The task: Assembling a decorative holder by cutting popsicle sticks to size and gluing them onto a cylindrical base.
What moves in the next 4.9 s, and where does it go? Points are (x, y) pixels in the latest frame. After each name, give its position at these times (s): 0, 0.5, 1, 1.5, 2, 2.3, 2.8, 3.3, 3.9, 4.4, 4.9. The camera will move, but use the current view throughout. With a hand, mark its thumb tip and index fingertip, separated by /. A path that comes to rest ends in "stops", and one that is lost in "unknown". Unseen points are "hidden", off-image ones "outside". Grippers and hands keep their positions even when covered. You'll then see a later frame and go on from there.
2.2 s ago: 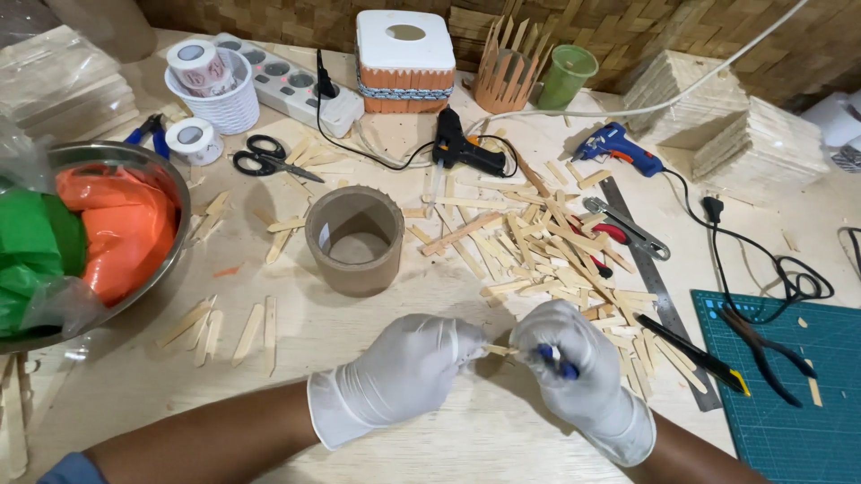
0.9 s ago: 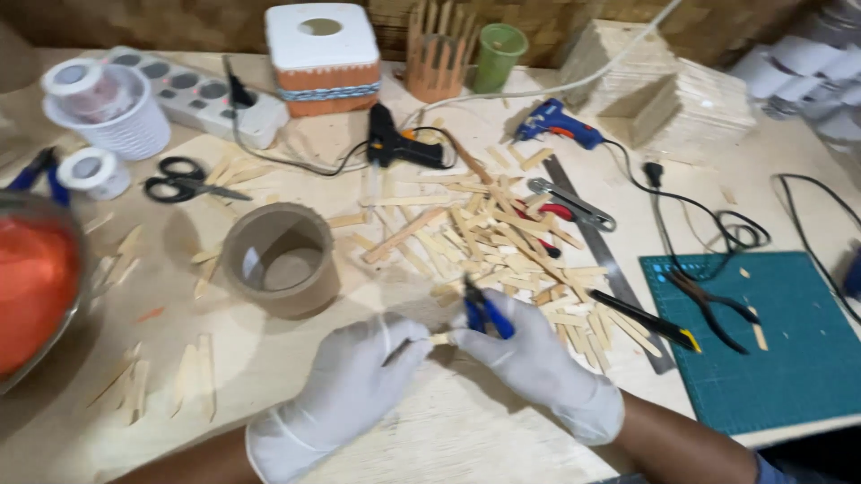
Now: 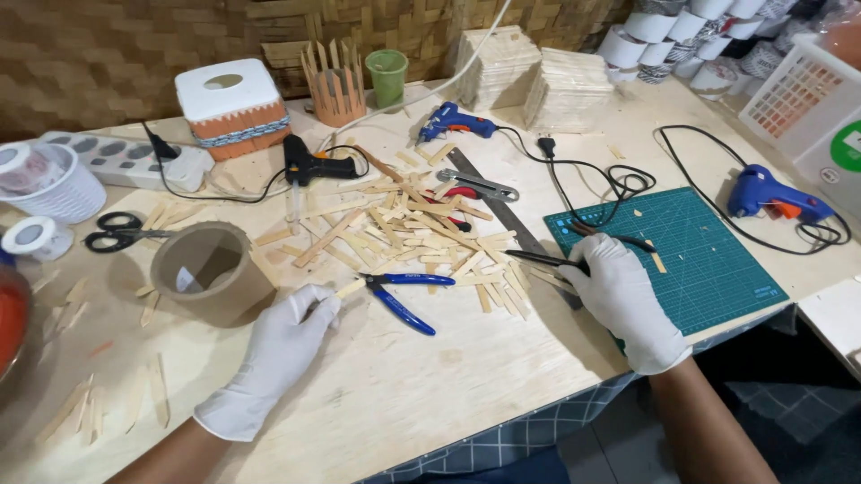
black and yellow utility knife: (554, 261) (391, 238) (377, 258) (392, 256) (386, 276) (391, 275) (391, 275) (389, 279) (404, 299) (393, 248) (386, 274)
wooden popsicle stick: (344, 290) (320, 255) (319, 267) (315, 263) (318, 270) (318, 270) (314, 272) (318, 277) (345, 307) (333, 296) (317, 291)
left hand: (334, 299)/(340, 307) (315, 270)/(324, 274) (313, 278)/(319, 297) (307, 280)/(319, 296) (307, 292)/(321, 290) (307, 297)/(314, 312) (304, 298)/(312, 312) (303, 293)/(320, 306) (331, 318)/(337, 343) (323, 307)/(333, 322) (310, 300)/(316, 325)
right hand: (561, 271)/(569, 263) (407, 258)/(390, 250) (405, 280)/(384, 290) (417, 274)/(411, 293) (410, 286)/(400, 278) (417, 284)/(405, 270) (418, 285)/(407, 268) (415, 288)/(403, 275) (424, 322)/(424, 301) (412, 277)/(391, 287) (406, 292)/(384, 299)

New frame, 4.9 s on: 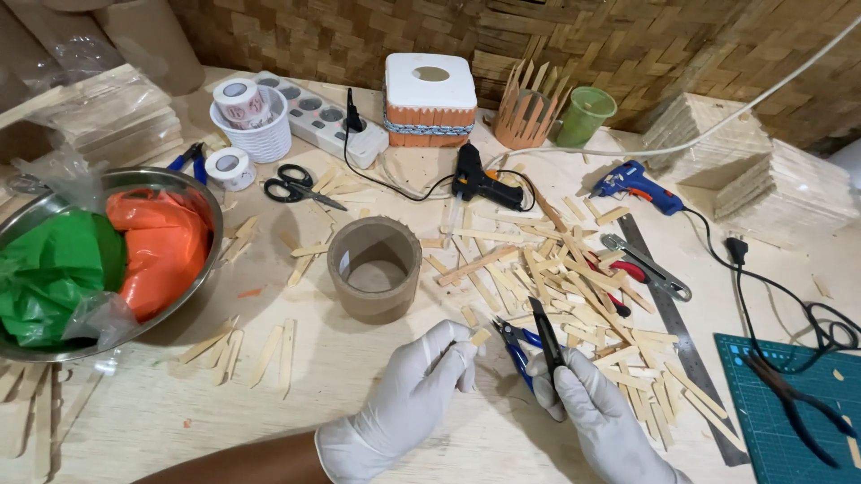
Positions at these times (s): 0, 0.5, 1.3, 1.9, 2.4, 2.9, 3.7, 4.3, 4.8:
black and yellow utility knife: (550, 347) (556, 347) (562, 381) (575, 336) (546, 385) (541, 385) (541, 396) (546, 406) (550, 413)
wooden popsicle stick: (478, 339) (481, 344) (511, 394) (503, 377) (489, 362) (492, 367) (500, 383) (503, 392) (509, 404)
left hand: (468, 347)/(464, 374) (468, 347)/(487, 363) (503, 412)/(497, 421) (491, 390)/(501, 390) (479, 365)/(479, 378) (483, 369)/(483, 380) (487, 388)/(484, 405) (491, 396)/(488, 409) (496, 409)/(497, 422)
right hand: (559, 372)/(525, 364) (571, 365)/(531, 372) (522, 394)/(525, 379) (580, 355)/(556, 350) (557, 399)/(536, 369) (556, 402)/(549, 389) (556, 409)/(546, 412) (562, 415)/(550, 408) (561, 420)/(553, 420)

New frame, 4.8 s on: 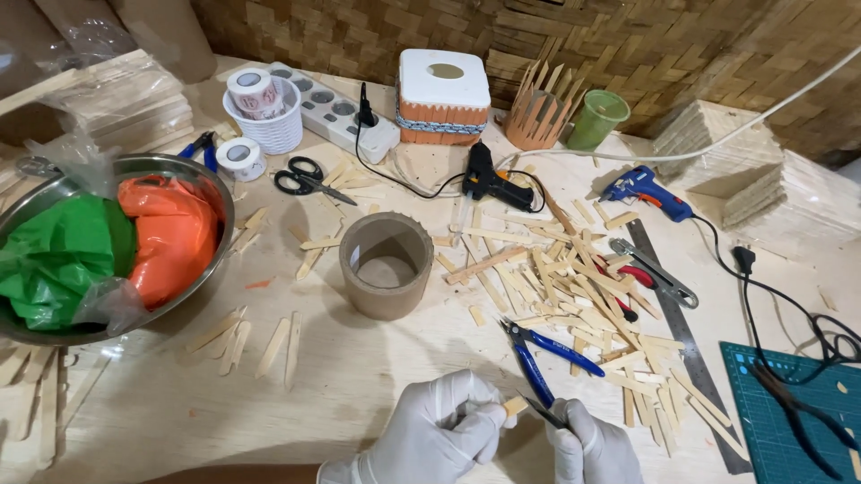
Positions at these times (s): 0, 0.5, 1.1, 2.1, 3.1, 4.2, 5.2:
black and yellow utility knife: (550, 417) (574, 347) (577, 356) (595, 337) (597, 341) (669, 288) (683, 312)
wooden popsicle stick: (513, 406) (509, 384) (511, 385) (473, 362) (480, 351) (475, 357) (484, 348)
left hand: (499, 411)/(500, 423) (495, 388)/(494, 406) (497, 388)/(494, 411) (471, 331)/(498, 352) (457, 359)/(481, 335) (480, 366)/(488, 350) (491, 354)/(506, 354)
right hand: (561, 425)/(552, 423) (568, 376)/(548, 367) (543, 367)/(531, 374) (606, 350)/(583, 360) (605, 366)/(586, 356) (681, 315)/(693, 306) (500, 385)/(506, 381)

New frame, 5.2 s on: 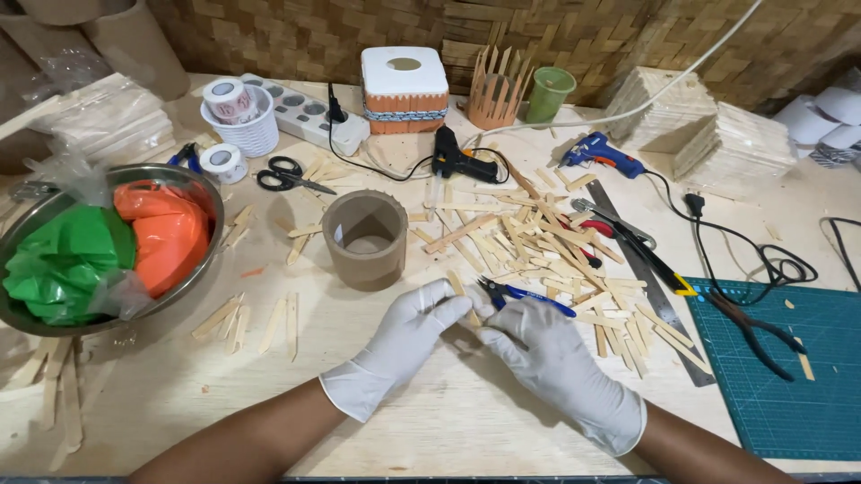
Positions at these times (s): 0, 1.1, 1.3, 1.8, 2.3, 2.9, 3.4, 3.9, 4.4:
blue-handled flush cutters: (518, 297) (525, 266) (505, 304) (496, 319) (501, 323) (502, 325) (504, 331) (510, 334) (509, 324)
left hand: (468, 302)/(483, 301) (456, 283)/(463, 297) (454, 297)/(457, 310) (457, 304)/(464, 314) (460, 308)/(465, 322) (456, 308)/(465, 326) (462, 316)/(472, 331) (465, 317)/(479, 318) (462, 313)/(474, 318)
right hand: (484, 336)/(491, 334) (535, 259)/(501, 271) (515, 302)/(491, 312) (502, 315)/(486, 314) (507, 322)/(494, 296) (508, 324)/(496, 308) (508, 329)/(501, 325) (504, 329)/(504, 329) (505, 322)/(499, 302)

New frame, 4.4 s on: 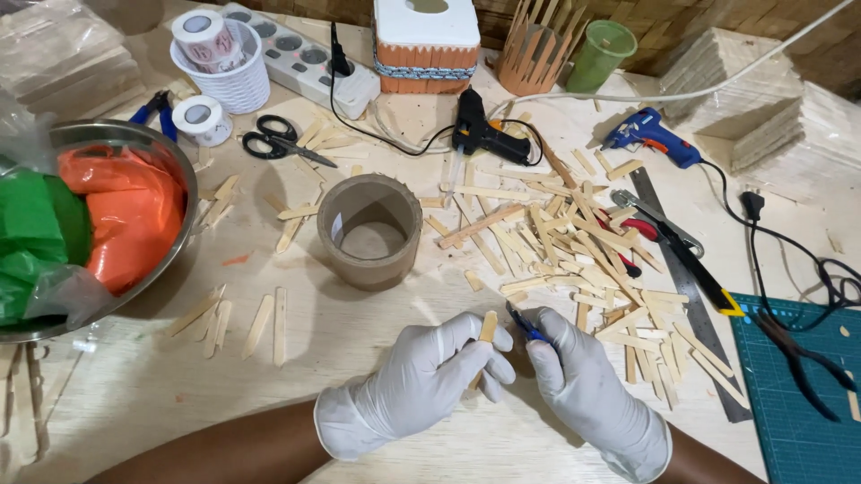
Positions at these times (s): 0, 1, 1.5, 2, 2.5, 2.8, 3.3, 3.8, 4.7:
blue-handled flush cutters: (531, 332) (531, 339) (521, 345) (521, 344) (521, 343) (519, 344) (525, 346) (525, 328) (520, 339)
left hand: (489, 345)/(503, 349) (487, 329)/(499, 336) stops
right hand: (534, 344)/(526, 314) (550, 366)/(539, 319) (536, 364)/(517, 327) (533, 361)/(509, 327) (531, 365)/(524, 327) (528, 368)/(512, 329) (525, 359)/(518, 354) (523, 339)/(520, 325) (529, 355)/(514, 317)

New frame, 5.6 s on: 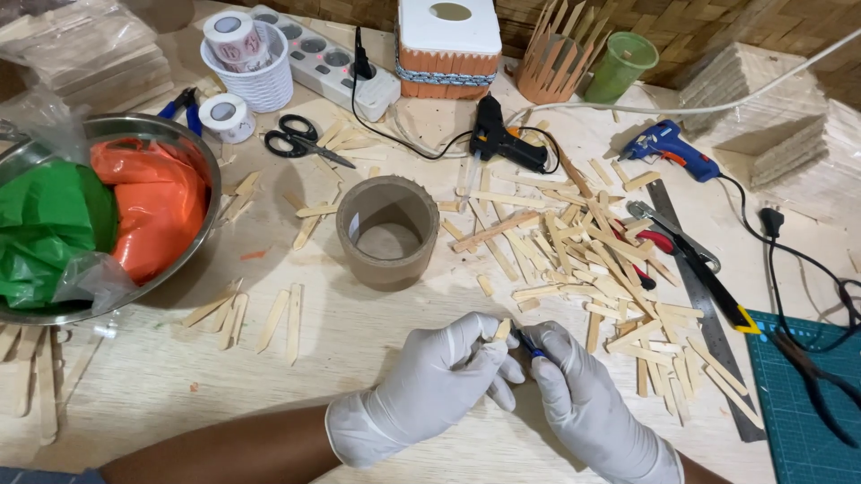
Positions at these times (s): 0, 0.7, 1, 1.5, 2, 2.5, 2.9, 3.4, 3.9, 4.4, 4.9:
blue-handled flush cutters: (533, 348) (536, 352) (537, 350) (572, 322) (571, 346) (552, 338) (534, 363) stops
wooden popsicle stick: (500, 332) (506, 340) (505, 339) (516, 343) (506, 386) (502, 322) (506, 337) stops
left hand: (501, 350)/(511, 346) (502, 361)/(516, 353) (504, 358)/(512, 352) (513, 352)/(515, 372) (529, 365)/(520, 379) (489, 336)/(498, 341) (501, 353)/(499, 340) (501, 352)/(503, 340) (491, 360)/(500, 340) (491, 365)/(502, 340) (498, 364)/(504, 338)
right hand: (545, 368)/(537, 335) (539, 364)/(536, 368) (531, 356)/(537, 368) (541, 337)/(530, 323) (537, 357)/(530, 339) (566, 352)/(531, 321) (546, 384)/(530, 338) (546, 384)/(519, 364) (544, 385)/(530, 337) (548, 384)/(540, 338) (542, 380)/(524, 355)

